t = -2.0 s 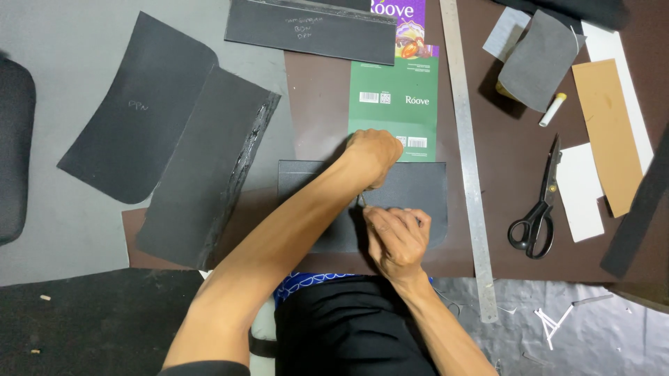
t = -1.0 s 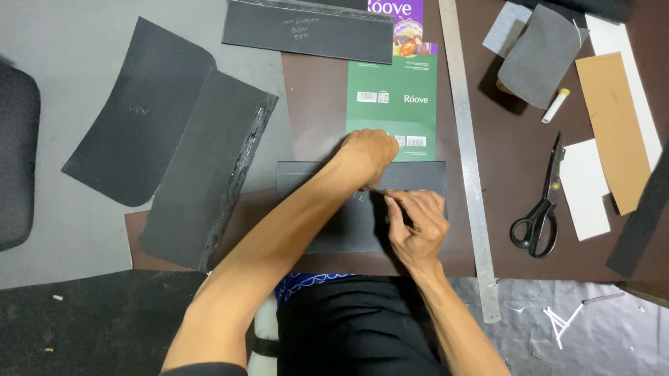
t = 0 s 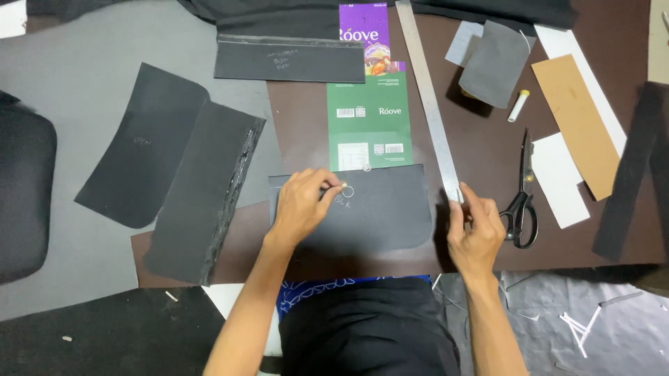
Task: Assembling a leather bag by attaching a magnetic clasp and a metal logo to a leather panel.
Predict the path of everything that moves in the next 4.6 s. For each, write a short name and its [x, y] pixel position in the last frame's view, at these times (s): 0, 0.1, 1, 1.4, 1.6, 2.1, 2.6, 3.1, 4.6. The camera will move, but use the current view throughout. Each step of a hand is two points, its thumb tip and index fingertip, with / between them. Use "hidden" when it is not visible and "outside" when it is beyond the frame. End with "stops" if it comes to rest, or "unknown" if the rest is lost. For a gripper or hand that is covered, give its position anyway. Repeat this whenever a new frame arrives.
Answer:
small round metal magnetic clasp: [344, 185] [330, 196] [358, 298] [369, 318] [368, 314] [373, 299] [412, 203] [403, 196] [369, 267]
thin gold marking pen refill: [460, 194] [457, 189] [473, 182] stops
left hand: [337, 191]/[336, 188] [328, 203]/[319, 197] [356, 299]/[331, 283] [365, 314]/[343, 302] [360, 315]/[344, 305] [363, 309]/[348, 298] [337, 297]/[348, 306] [20, 267]/outside [366, 285]/[369, 259]
right hand: [457, 200]/[461, 188] [455, 193]/[461, 184] [386, 296]/[383, 277] [368, 326]/[371, 315] [367, 320]/[367, 310] [376, 299]/[374, 291] [419, 209]/[417, 203] [405, 206]/[408, 192] [372, 264]/[376, 272]

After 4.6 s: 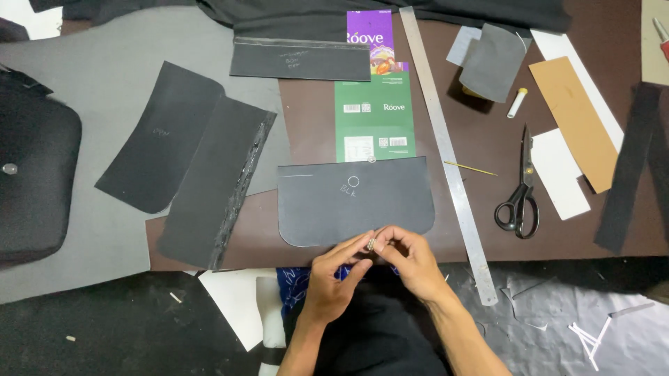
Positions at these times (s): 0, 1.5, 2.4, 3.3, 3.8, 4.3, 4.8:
small round metal magnetic clasp: [371, 244] [363, 271] [364, 273] [366, 273] [367, 274] [367, 272] [362, 268]
thin gold marking pen refill: [471, 168] [435, 279] [419, 286] [416, 288] [421, 289] [422, 288] [443, 277]
left hand: [368, 260]/[371, 235] [359, 277]/[360, 268] [360, 279]/[364, 270] [361, 278]/[367, 269] [362, 279]/[368, 270] [361, 277]/[368, 269] [357, 268]/[362, 260]
right hand: [374, 243]/[378, 251] [422, 281]/[425, 276] [399, 287]/[403, 282] [398, 287]/[399, 285] [400, 288]/[403, 285] [404, 287]/[407, 282] [424, 269]/[428, 263]

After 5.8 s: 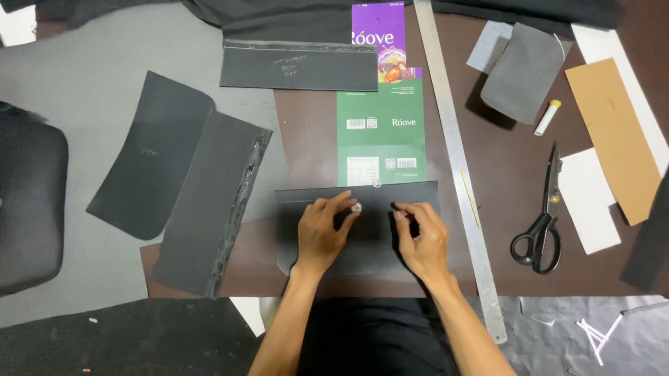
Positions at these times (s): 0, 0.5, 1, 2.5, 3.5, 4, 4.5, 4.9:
left hand: [357, 213]/[350, 194] [357, 212]/[349, 188] [353, 214]/[344, 187] [350, 210]/[342, 185] stops
right hand: [397, 212]/[395, 206] [399, 210]/[394, 207] [368, 207]/[362, 201] [362, 207]/[360, 205] stops

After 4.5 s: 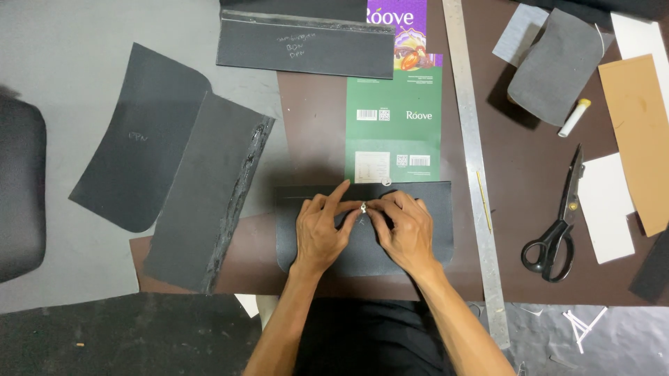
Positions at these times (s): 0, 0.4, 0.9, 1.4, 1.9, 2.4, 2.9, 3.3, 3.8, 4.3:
small round metal magnetic clasp: [363, 208] [363, 210] [388, 213] [415, 216] [442, 219] [427, 222] [414, 252] [376, 291] [371, 294] [384, 276]
left hand: [358, 210]/[350, 183] [359, 210]/[351, 180] [347, 208]/[355, 173] [358, 212]/[353, 176] [329, 230]/[322, 207] [339, 220]/[335, 185] [362, 267]/[363, 247] [368, 299]/[373, 295] [368, 295]/[358, 280] [351, 250]/[349, 226]
right hand: [367, 208]/[368, 207] [369, 209]/[369, 209] [368, 204]/[372, 213] [367, 203]/[368, 209] [445, 223]/[447, 223] [431, 226]/[431, 224] [419, 257]/[419, 255] [380, 295]/[378, 294] [380, 302]/[377, 289] [378, 284]/[382, 270]

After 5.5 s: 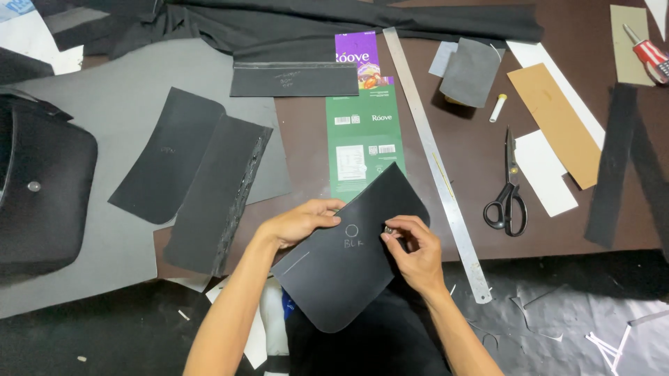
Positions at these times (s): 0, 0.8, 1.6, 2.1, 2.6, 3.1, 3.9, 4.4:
black leather panel with circle mark: [352, 248] [373, 246] [376, 249] [377, 251] [377, 250] [376, 250] [370, 251] [365, 230]
small round metal magnetic clasp: [388, 229] [365, 248] [356, 254] [354, 256] [357, 257] [357, 257] [352, 248] [363, 230]
left hand: [340, 220]/[354, 215] [334, 248]/[345, 226] [336, 251]/[346, 232] [339, 253]/[346, 233] [339, 253]/[347, 234] [345, 257]/[346, 231] [340, 250]/[341, 232] [330, 240]/[317, 216]
right hand: [383, 235]/[386, 225] [364, 254]/[367, 246] [358, 260]/[376, 225] [357, 262]/[375, 225] [360, 262]/[379, 224] [360, 261]/[380, 223] [355, 255]/[369, 214] [364, 238]/[385, 200]

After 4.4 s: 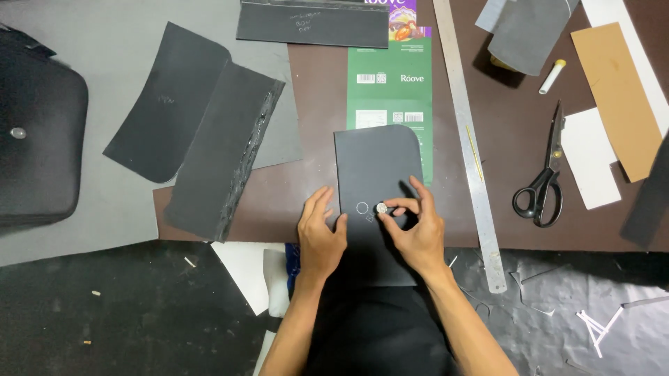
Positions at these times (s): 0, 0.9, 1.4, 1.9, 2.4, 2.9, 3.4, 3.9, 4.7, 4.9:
black leather panel with circle mark: [383, 207] [394, 145] stops
small round metal magnetic clasp: [382, 208] [403, 120] [375, 135] stops
left hand: [345, 215]/[332, 188] [359, 145]/[350, 131] [366, 143]/[364, 111] [370, 135]/[365, 105] [373, 137]/[363, 102] stops
right hand: [382, 216]/[411, 177] [397, 134]/[432, 93] [377, 146]/[398, 105] stops

